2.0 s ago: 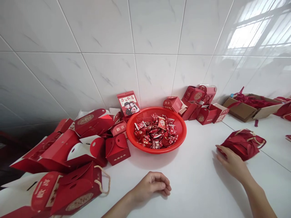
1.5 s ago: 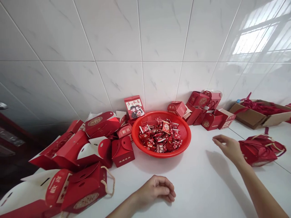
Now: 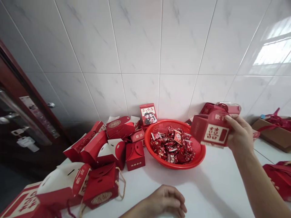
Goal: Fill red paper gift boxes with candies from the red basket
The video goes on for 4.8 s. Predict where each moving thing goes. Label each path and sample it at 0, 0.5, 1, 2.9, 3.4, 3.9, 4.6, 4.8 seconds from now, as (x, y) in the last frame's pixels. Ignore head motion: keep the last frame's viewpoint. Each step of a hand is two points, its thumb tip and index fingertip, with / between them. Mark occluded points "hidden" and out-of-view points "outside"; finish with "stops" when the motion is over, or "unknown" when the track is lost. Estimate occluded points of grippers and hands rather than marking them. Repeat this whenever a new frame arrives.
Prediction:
red gift box with white lining and arched flaps: (211, 129) (170, 189) (160, 188) (160, 193) (159, 196) (159, 214) (165, 190) (165, 189)
left hand: (181, 205)/(182, 202) (162, 179)/(158, 184) (155, 188)/(154, 190) (157, 198)/(160, 178) (158, 179)/(166, 179) (199, 194)/(201, 197) (148, 179)/(157, 181) (145, 183)/(158, 175)
right hand: (222, 117)/(225, 120) (178, 202)/(173, 207) (163, 209)/(160, 212) (160, 201)/(160, 201) (161, 203)/(158, 204) (165, 214)/(159, 214) unknown

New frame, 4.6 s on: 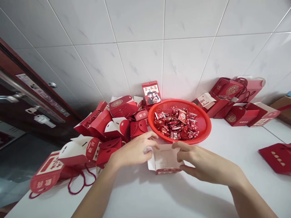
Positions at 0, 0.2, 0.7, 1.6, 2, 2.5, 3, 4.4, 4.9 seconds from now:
left hand: (150, 151)/(159, 153) (147, 154)/(160, 149) (144, 166)/(158, 142) (148, 164)/(160, 139) (164, 155)/(169, 143) (169, 162)/(174, 159) (169, 163)/(175, 160) (168, 126)/(171, 126) (166, 133)/(168, 133)

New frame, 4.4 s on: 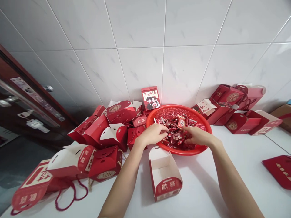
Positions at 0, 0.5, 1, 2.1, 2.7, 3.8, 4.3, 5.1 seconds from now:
bunch of red wrapped candies: hidden (181, 129) (180, 130) (173, 127) (173, 126) (180, 121) (179, 122) (184, 122)
left hand: (167, 134)/(171, 134) (165, 142)/(168, 141) (164, 128)/(169, 130) (173, 127)/(171, 127) (167, 126)/(170, 127) (168, 129)/(171, 128) (171, 127)/(171, 127) (165, 126)/(167, 128)
right hand: (187, 141)/(179, 130) (185, 133)/(178, 129) (185, 133)/(181, 133) (173, 132)/(172, 129) (175, 129)/(173, 126) (181, 126)/(178, 117) (174, 129)/(175, 119) (178, 124)/(179, 119)

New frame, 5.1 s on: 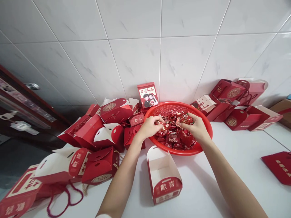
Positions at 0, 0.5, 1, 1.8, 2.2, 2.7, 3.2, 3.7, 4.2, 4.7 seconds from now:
bunch of red wrapped candies: (184, 120) (184, 118) (185, 119) (184, 118) (184, 119) (187, 118) (177, 125) (178, 121) (180, 121) (181, 120)
left hand: (163, 125)/(166, 127) (174, 145)/(176, 148) (170, 130)/(174, 130) (172, 118)/(172, 118) (179, 124)/(177, 125) (166, 119)/(166, 120) (163, 129)/(166, 132) (167, 129)/(173, 121) (168, 127)/(176, 117) (170, 128)/(177, 118)
right hand: (177, 123)/(178, 117) (179, 119)/(180, 116) (179, 119)/(180, 117) (178, 124)/(181, 115) (178, 123)/(182, 115) (179, 121)/(180, 116) (176, 119)/(170, 117) (175, 124)/(172, 119) (177, 122)/(176, 116) (178, 122)/(177, 114)

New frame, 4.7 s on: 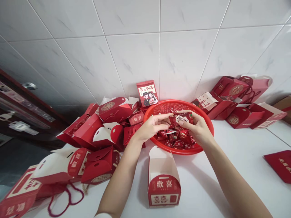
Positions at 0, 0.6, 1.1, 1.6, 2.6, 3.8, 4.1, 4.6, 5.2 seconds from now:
bunch of red wrapped candies: (181, 119) (182, 119) (182, 120) (183, 121) (191, 116) (188, 115) (188, 115) (189, 114) (183, 117)
red candy with white dots: hidden hidden hidden hidden hidden hidden hidden (170, 131) (163, 122)
left hand: (170, 127)/(177, 116) (170, 128)/(178, 116) (171, 129)/(179, 116) (171, 130)/(179, 116) (167, 113)/(162, 125) (170, 148)/(170, 142) (170, 146)/(171, 139) (169, 136)/(168, 135) (168, 130)/(162, 126)
right hand: (178, 121)/(177, 113) (178, 121)/(178, 113) (178, 120)/(177, 114) (180, 122)/(178, 115) (186, 119)/(185, 112) (183, 115)/(181, 113) (183, 115)/(181, 113) (183, 115)/(182, 114) (181, 117)/(180, 115)

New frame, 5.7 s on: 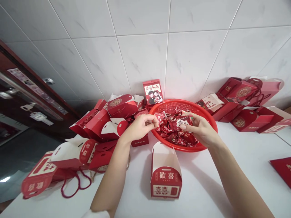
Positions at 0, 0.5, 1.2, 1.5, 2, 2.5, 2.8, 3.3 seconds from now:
red gift box with white lining and arched flaps: (166, 173) (166, 173) (162, 178) (158, 180) (157, 178) (158, 177) (160, 171) (161, 169)
bunch of red wrapped candies: (183, 123) (167, 143) (170, 160) (160, 171) (157, 174) (159, 169) (160, 167) (160, 167)
red candy with white dots: (159, 118) (157, 126) (154, 141) (155, 141) (155, 141) (155, 141) (154, 135) (167, 135)
left hand: (158, 126)/(157, 129) (151, 154)/(145, 155) (153, 149)/(142, 156) (154, 150)/(144, 159) (153, 149)/(144, 158) (153, 151)/(145, 158) (156, 145)/(159, 149) (165, 143)/(169, 123)
right hand: (180, 125)/(181, 118) (165, 150)/(166, 141) (168, 162)/(168, 160) (159, 175)/(151, 170) (168, 171)/(162, 176) (164, 188)/(167, 196) (165, 164)/(167, 171) (165, 137)/(170, 138)

